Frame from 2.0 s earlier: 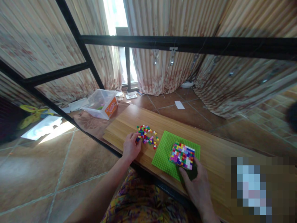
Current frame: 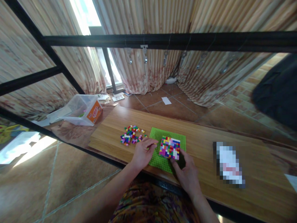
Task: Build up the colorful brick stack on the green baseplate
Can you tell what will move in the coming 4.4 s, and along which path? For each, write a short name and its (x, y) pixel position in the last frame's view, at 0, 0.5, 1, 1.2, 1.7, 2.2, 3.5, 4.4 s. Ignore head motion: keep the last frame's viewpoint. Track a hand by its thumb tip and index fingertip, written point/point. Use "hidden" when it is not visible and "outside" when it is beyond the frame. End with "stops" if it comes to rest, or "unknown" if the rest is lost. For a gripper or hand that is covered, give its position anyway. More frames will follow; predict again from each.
left hand: (155, 144)/(159, 145) (160, 143)/(163, 138) (160, 144)/(162, 136) (159, 144)/(162, 137) (163, 141)/(163, 137) (164, 141)/(164, 138) (161, 139)/(163, 138) (136, 145)/(138, 142)

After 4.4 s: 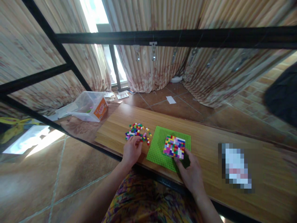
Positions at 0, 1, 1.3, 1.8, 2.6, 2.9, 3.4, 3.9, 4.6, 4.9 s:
small red brick: hidden (158, 144) (167, 143) hidden hidden hidden hidden hidden hidden hidden
small dark red brick: hidden hidden hidden hidden hidden hidden hidden hidden (145, 139) (157, 140)
left hand: (140, 142)/(142, 139) (157, 145)/(160, 146) (166, 144)/(169, 145) (170, 144)/(172, 145) (169, 143)/(167, 139) (168, 144)/(167, 139) (169, 144)/(166, 140) (144, 145)/(145, 140) (144, 142)/(147, 141) (156, 141)/(159, 144)

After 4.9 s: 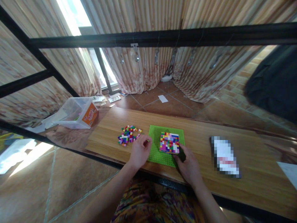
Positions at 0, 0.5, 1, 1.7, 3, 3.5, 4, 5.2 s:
small dark red brick: (150, 141) (164, 140) hidden hidden hidden hidden hidden hidden
small red brick: hidden hidden hidden (142, 143) (143, 144) (152, 142) (167, 140) hidden
left hand: (149, 142)/(152, 144) (162, 141)/(166, 139) (165, 140)/(169, 140) (164, 141)/(162, 134) (143, 146)/(143, 146) (150, 144)/(155, 141) (168, 140)/(172, 141) (167, 143)/(171, 143)

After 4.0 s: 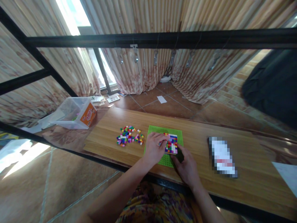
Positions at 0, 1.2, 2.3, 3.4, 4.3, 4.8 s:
left hand: (166, 141)/(170, 141) (166, 143)/(170, 143) (144, 147)/(147, 141) (141, 145)/(145, 141) (142, 145)/(145, 146) (143, 145)/(146, 144)

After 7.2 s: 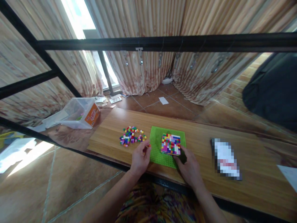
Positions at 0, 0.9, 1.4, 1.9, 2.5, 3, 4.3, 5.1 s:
small orange brick: (150, 146) (171, 141) hidden hidden hidden hidden hidden hidden
left hand: (150, 147)/(151, 144) (170, 142)/(173, 142) (170, 142)/(172, 143) (172, 146)/(173, 145) (159, 147)/(160, 142) (144, 147)/(146, 145) (146, 147)/(147, 149) (147, 148)/(149, 148)

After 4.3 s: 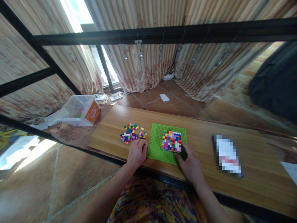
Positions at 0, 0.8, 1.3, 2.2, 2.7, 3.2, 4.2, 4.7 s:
small white brick: hidden hidden (153, 142) (164, 140) stops
left hand: (146, 144)/(147, 146) (147, 145)/(149, 145) (152, 143)/(154, 142) (164, 139)/(167, 141) (164, 140)/(166, 141) (165, 138)/(165, 139) stops

